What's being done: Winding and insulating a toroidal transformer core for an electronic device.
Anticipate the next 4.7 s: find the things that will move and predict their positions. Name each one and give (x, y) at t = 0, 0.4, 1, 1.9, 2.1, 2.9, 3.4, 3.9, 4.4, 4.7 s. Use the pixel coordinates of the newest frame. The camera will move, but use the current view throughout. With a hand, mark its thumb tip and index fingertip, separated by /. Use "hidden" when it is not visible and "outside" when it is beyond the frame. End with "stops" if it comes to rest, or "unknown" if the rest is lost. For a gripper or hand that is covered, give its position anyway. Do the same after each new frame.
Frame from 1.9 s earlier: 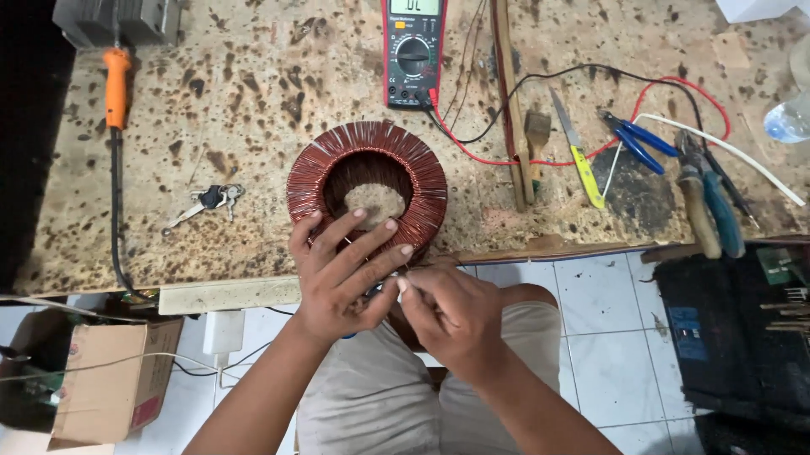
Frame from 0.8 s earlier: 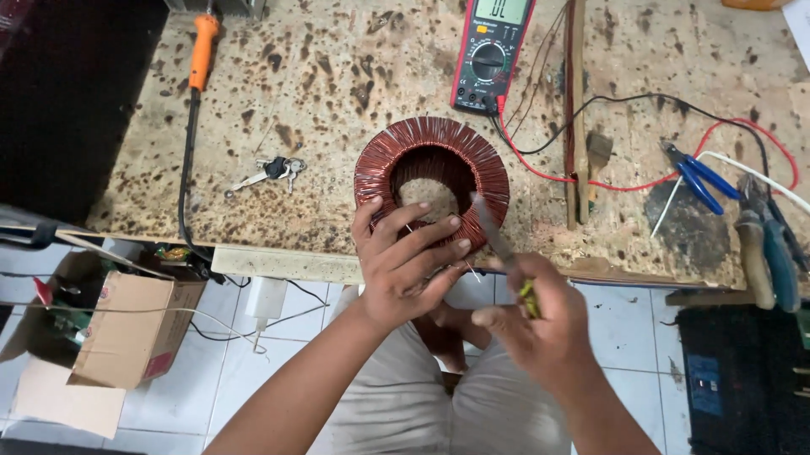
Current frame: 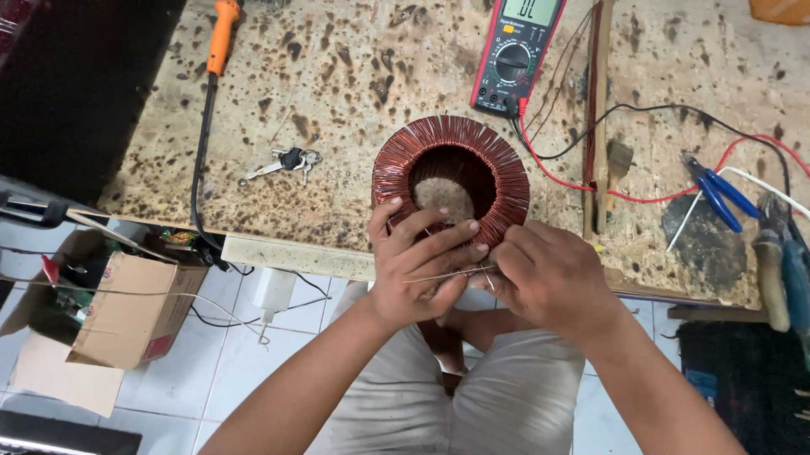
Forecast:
yellow-handled knife: (487, 268) (577, 304) hidden hidden (678, 228) (623, 211) (528, 322) (529, 311) (527, 325) (506, 291)
left hand: (472, 263)/(485, 253) (471, 259)/(485, 250) (475, 262)/(484, 253) (482, 256)/(484, 250) (480, 258)/(482, 248) (485, 263)/(484, 250) (483, 267)/(487, 249) (479, 263)/(486, 249) (482, 255)/(485, 248) (484, 244)/(482, 248)
right hand: (481, 280)/(502, 265) (493, 381)/(509, 362) (474, 335)/(505, 333) (562, 278)/(550, 246) (551, 271)/(523, 256) (496, 318)/(544, 304) (491, 324)/(522, 308) (476, 334)/(483, 337) (538, 334)/(507, 303) (514, 307)/(517, 268)

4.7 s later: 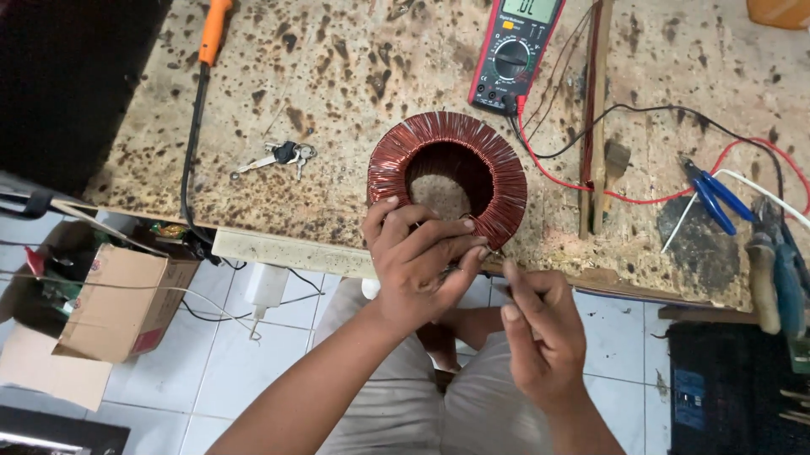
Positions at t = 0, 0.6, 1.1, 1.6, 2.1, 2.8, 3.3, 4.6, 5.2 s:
yellow-handled knife: (504, 291) (532, 326) (560, 360) (511, 371) (646, 191) (651, 240) stops
left hand: (483, 243)/(480, 247) (480, 246)/(477, 253) (480, 254)/(479, 257) (481, 250)/(480, 251) (487, 270)/(483, 250) (448, 272)/(479, 254) (453, 275)/(474, 251) (463, 276)/(476, 260) (471, 272)/(473, 267)
right hand: (511, 306)/(515, 267) (594, 285)/(609, 246) (599, 312)/(589, 321) (556, 315)/(588, 270) (635, 206)/(654, 179) (478, 287)/(486, 270) (485, 270)/(473, 280) (488, 277)/(480, 277) (485, 282)/(482, 268)

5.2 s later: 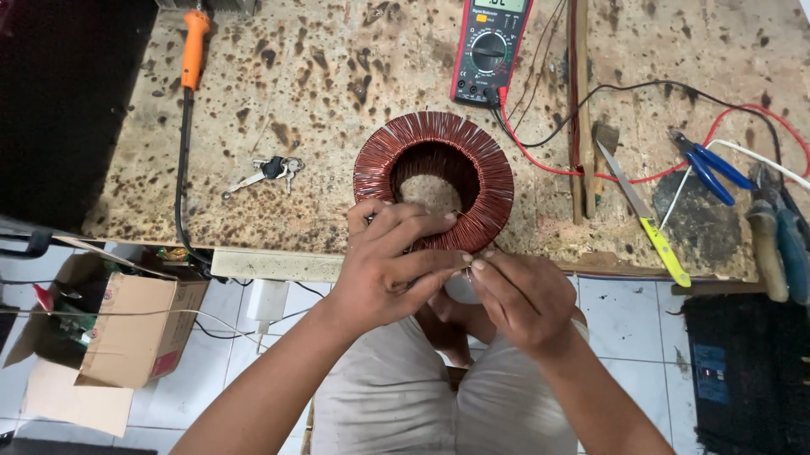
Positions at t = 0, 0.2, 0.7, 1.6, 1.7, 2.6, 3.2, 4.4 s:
pliers with teal and tan handles: (775, 227) (775, 227) (775, 227) (775, 227) (775, 227) (684, 318) (502, 333) (487, 345)
right hand: (475, 277)/(470, 263) (473, 274)/(470, 264) (469, 280)/(472, 270) (472, 279)/(459, 301) (480, 282)/(457, 300) (670, 336)/(647, 304) (496, 354)/(506, 310) (476, 370)/(504, 316)

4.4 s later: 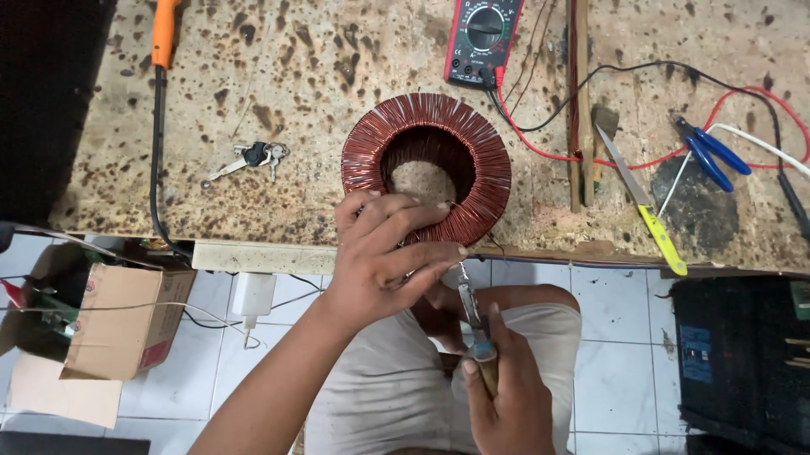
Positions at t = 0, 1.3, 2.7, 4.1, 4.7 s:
short blue wire lead with white plug: hidden hidden (436, 263) (399, 283) (396, 282)
left hand: (457, 256)/(461, 251) (453, 257)/(460, 250) (431, 261)/(457, 245) (435, 270)/(446, 278) (449, 264)/(475, 275)
right hand: (468, 364)/(497, 308) (461, 365)/(490, 311) (472, 381)/(433, 336) (471, 366)/(491, 312) (468, 362)/(493, 312)

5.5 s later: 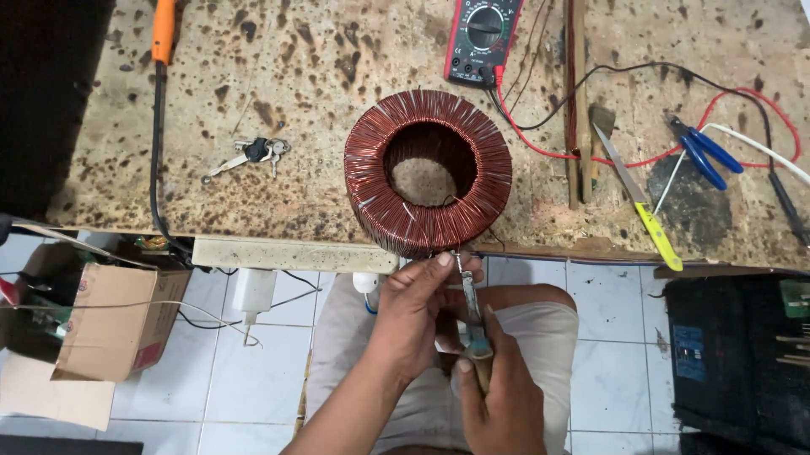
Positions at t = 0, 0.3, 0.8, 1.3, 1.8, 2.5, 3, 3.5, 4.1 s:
pliers with teal and tan handles: (475, 334) (470, 332) (466, 340) (465, 335) (471, 333) (496, 369) (730, 291) (737, 219) (750, 248)
short blue wire lead with white plug: (372, 303) (372, 305) (371, 304) (371, 305) (371, 307) (373, 307) (397, 287) (427, 268) (439, 262)
left hand: (450, 256)/(473, 265) (449, 257)/(470, 260) (450, 256)/(467, 264) (448, 260)/(469, 263) (447, 260)/(468, 258) (450, 262)/(463, 266) (455, 316)/(465, 343) (440, 267)/(425, 266) (436, 260)/(427, 267)
right hand: (464, 362)/(489, 312) (459, 354)/(489, 305) (468, 365)/(442, 354) (456, 368)/(445, 350) (460, 358)/(456, 328) (494, 392)/(466, 366) (720, 307)/(734, 279) (726, 235)/(763, 217) (460, 275)/(459, 260)

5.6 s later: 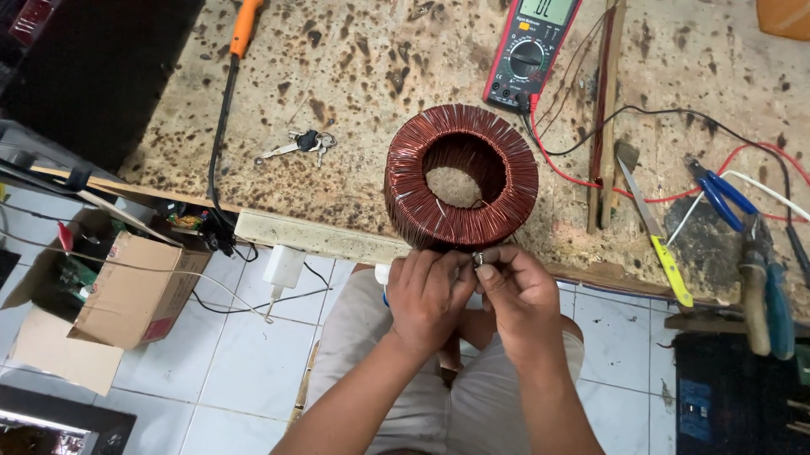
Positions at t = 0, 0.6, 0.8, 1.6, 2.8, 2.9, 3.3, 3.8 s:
short blue wire lead with white plug: (386, 298) (388, 301) (466, 260) (385, 298) (386, 299) (384, 292) stops

